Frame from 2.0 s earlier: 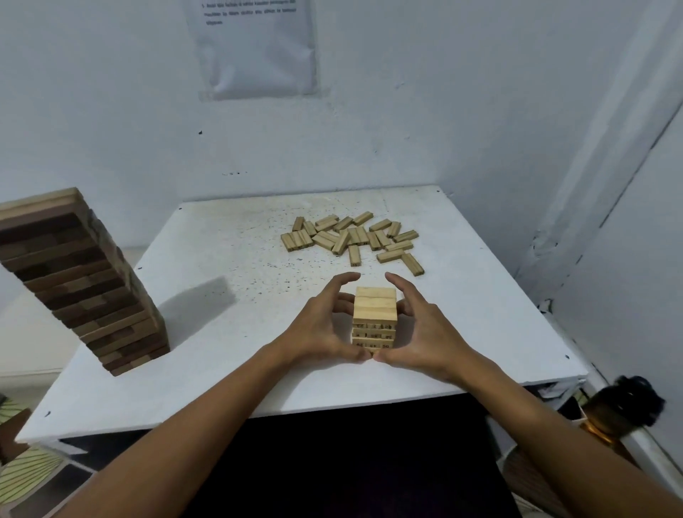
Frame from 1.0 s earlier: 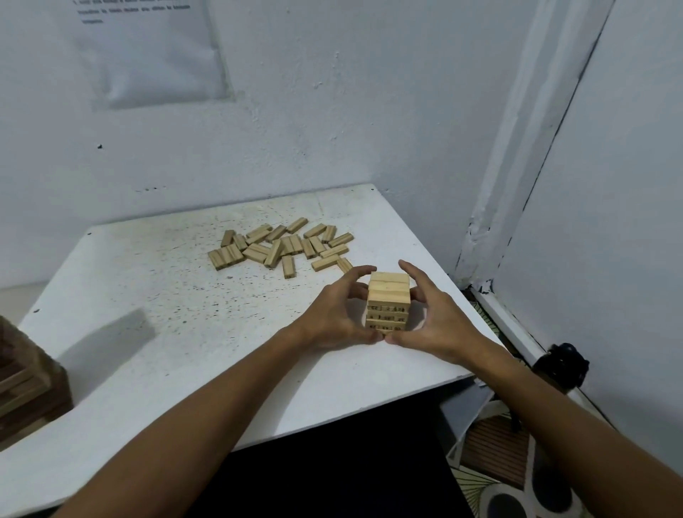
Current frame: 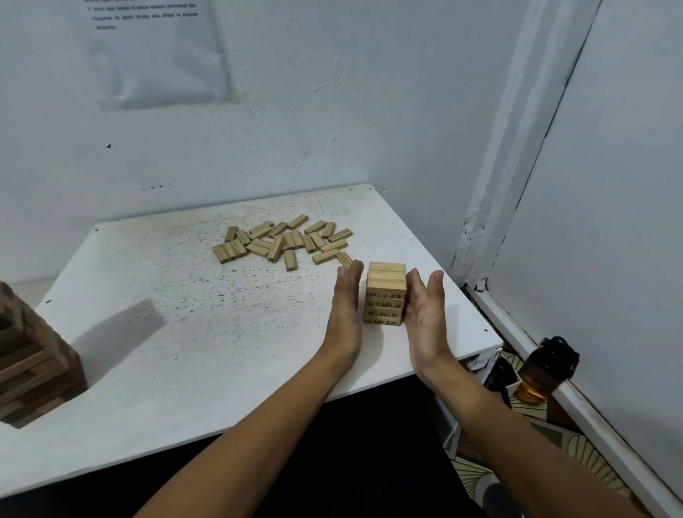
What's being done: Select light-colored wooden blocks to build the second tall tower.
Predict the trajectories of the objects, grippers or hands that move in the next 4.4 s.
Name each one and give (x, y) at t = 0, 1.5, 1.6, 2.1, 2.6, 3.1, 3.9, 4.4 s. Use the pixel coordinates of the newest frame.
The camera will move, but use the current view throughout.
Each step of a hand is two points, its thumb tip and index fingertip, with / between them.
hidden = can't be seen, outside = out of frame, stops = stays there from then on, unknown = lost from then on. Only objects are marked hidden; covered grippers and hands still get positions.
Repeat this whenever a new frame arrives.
left hand: (347, 266)/(360, 262) (356, 266)/(393, 267) (356, 264)/(386, 261) (354, 260)/(376, 261) (332, 275)/(350, 263) (369, 296)/(346, 260) (371, 323)/(358, 255) (371, 323)/(359, 255)
right hand: (426, 265)/(387, 265) (414, 272)/(372, 268) (414, 271)/(371, 268) (412, 272)/(367, 275) (438, 278)/(425, 264) (406, 302)/(442, 259) (384, 321)/(428, 245) (385, 320)/(423, 240)

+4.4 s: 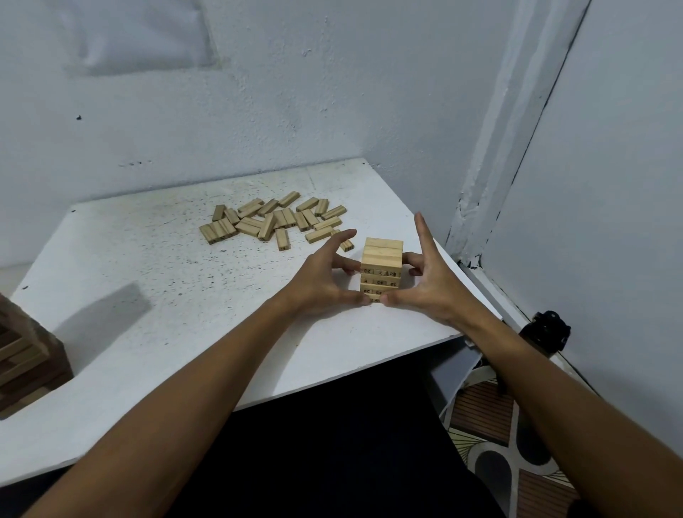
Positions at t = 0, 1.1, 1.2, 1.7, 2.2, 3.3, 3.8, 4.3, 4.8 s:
pile of loose light wooden blocks: (274, 220) (274, 220) (274, 220) (274, 220) (258, 216) (239, 231) (238, 230) (247, 232) (248, 249)
left hand: (368, 302)/(355, 232) (364, 304)/(356, 241) (360, 299)/(353, 246) (279, 275)/(273, 237) (230, 264)/(216, 250) (202, 252)/(213, 243) (245, 273)/(216, 232) (246, 242)/(232, 222) (256, 214)/(247, 192)
right hand: (382, 299)/(421, 215) (397, 291)/(408, 223) (406, 274)/(410, 225) (353, 218)/(347, 190) (253, 237)/(273, 215) (241, 250)/(251, 234) (281, 250)/(255, 194) (268, 235)/(265, 202) (274, 252)/(252, 222)

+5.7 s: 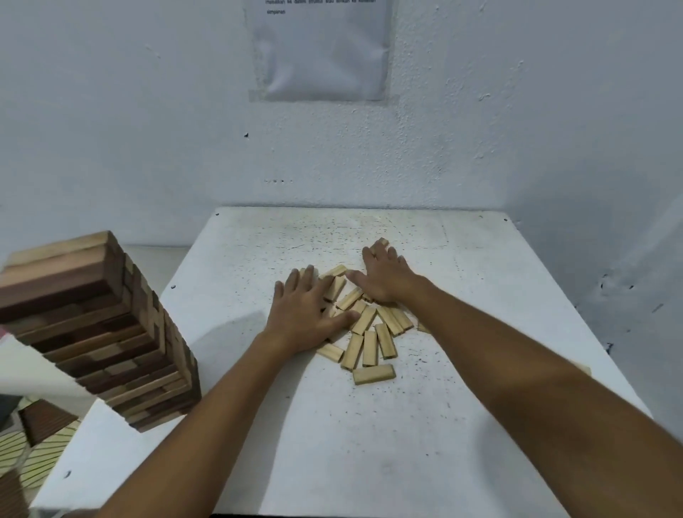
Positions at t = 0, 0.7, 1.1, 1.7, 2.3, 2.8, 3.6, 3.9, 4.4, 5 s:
pile of loose light wooden blocks: (362, 315) (347, 327) (333, 333) (322, 344) (318, 337) stops
row of three light wooden blocks: hidden hidden hidden (353, 418) (352, 403) (363, 433) (363, 442) (362, 452) (362, 454) (396, 411)
left hand: (356, 313)/(331, 271) (325, 332)/(325, 328) (337, 403)/(323, 346) (315, 430)/(313, 376) (334, 443)/(334, 420) (353, 465)/(347, 454) (371, 472)/(362, 417) (371, 486)/(360, 427) (369, 482)/(345, 432) (392, 437)/(375, 378)
right hand: (349, 271)/(367, 248) (365, 318)/(377, 295) (345, 362)/(355, 321) (359, 457)/(339, 402) (366, 420)/(359, 404) (384, 440)/(378, 433) (386, 457)/(364, 423) (380, 472)/(360, 412) (373, 478)/(359, 393) (402, 437)/(391, 353)

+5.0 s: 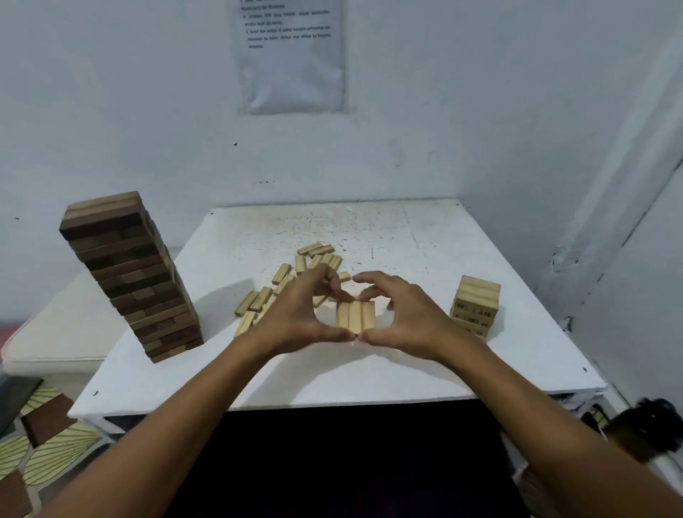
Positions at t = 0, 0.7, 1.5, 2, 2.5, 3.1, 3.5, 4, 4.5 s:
row of three light wooden blocks: (355, 317) (482, 279) (483, 287) stops
row of narrow light wooden blocks: hidden hidden hidden hidden hidden hidden hidden (325, 323) (326, 344)
left hand: (354, 337)/(338, 293) (476, 292)/(466, 254) (475, 299)/(470, 263) (477, 299)/(473, 265) (466, 287)/(461, 255) (307, 307)/(303, 288) (289, 349)/(297, 334) (302, 347)/(309, 340) (324, 359)/(319, 331)
right hand: (361, 336)/(351, 277) (487, 296)/(486, 248) (485, 304)/(486, 256) (484, 304)/(483, 257) (490, 266)/(490, 238) (349, 300)/(341, 278) (320, 315)/(313, 290) (345, 335)/(325, 321) (351, 346)/(322, 334)

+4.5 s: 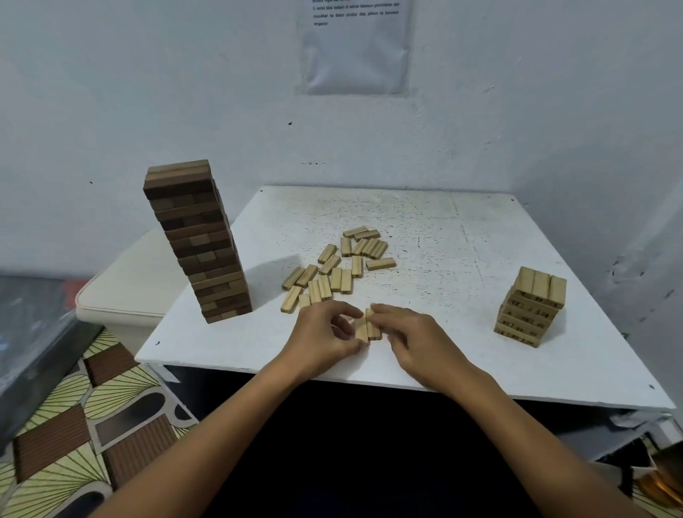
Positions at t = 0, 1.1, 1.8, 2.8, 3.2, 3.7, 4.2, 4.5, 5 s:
row of narrow light wooden blocks: (367, 327) (378, 326) (374, 327) (373, 326) (374, 327) (375, 326) (422, 263) (498, 247) (548, 266)
left hand: (364, 341)/(361, 313) (380, 343)/(387, 292) (338, 279)/(355, 263) (366, 341)/(365, 294) (366, 343)/(366, 296) (369, 343)/(365, 291) (408, 280)/(397, 238) (478, 262)/(471, 220) (528, 276)/(524, 235)
right hand: (392, 332)/(364, 316) (390, 331)/(386, 304) (415, 276)/(406, 260) (382, 339)/(388, 275) (383, 346)/(390, 275) (383, 344)/(387, 278) (429, 287)/(438, 225) (506, 271)/(523, 211) (549, 287)/(572, 234)

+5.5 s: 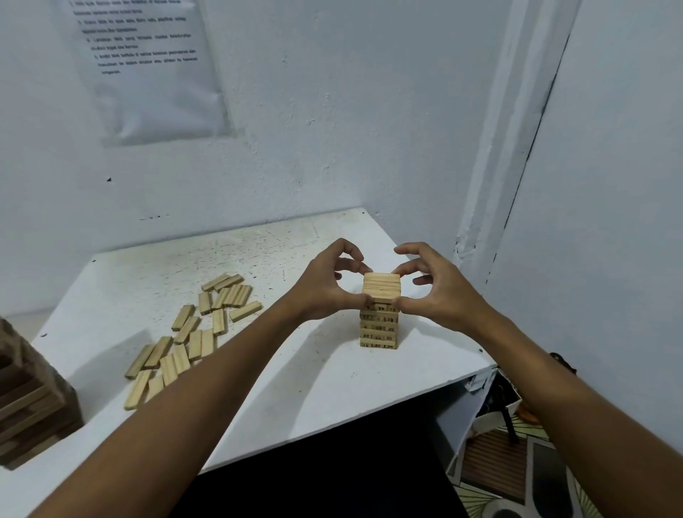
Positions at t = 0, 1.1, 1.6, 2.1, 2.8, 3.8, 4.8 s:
left hand: (373, 300)/(360, 264) (353, 272)/(359, 276) (344, 278)/(377, 276) (381, 309)/(361, 249) (389, 312)/(396, 241) (387, 314)/(399, 249) (362, 320)/(362, 270)
right hand: (389, 303)/(394, 253) (417, 284)/(388, 295) unknown

